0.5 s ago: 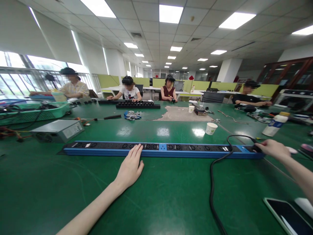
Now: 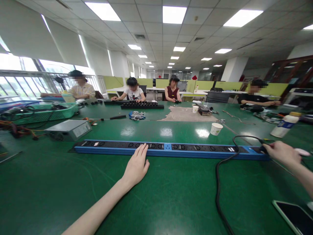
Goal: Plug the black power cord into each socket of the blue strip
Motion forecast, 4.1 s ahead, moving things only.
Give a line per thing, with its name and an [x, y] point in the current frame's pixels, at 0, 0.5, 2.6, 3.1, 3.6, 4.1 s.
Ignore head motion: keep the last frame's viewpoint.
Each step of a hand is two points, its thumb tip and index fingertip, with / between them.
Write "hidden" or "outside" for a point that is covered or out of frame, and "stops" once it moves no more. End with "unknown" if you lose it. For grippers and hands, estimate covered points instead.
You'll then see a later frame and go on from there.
black power cord: hidden hidden [106, 176] [93, 177] [86, 179] [84, 179]
left hand: [147, 159]/[150, 146] [148, 157]/[149, 143] [92, 142]/[92, 137] [96, 146]/[99, 140] unknown

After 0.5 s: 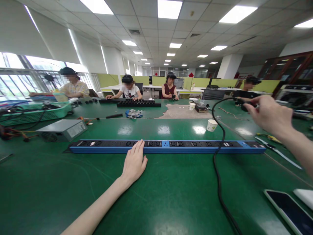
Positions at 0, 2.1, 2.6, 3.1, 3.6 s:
black power cord: hidden [103, 175] [91, 177] [83, 179] [81, 180]
left hand: [146, 154]/[147, 141] [88, 142]/[88, 137] [92, 145]/[95, 140] unknown

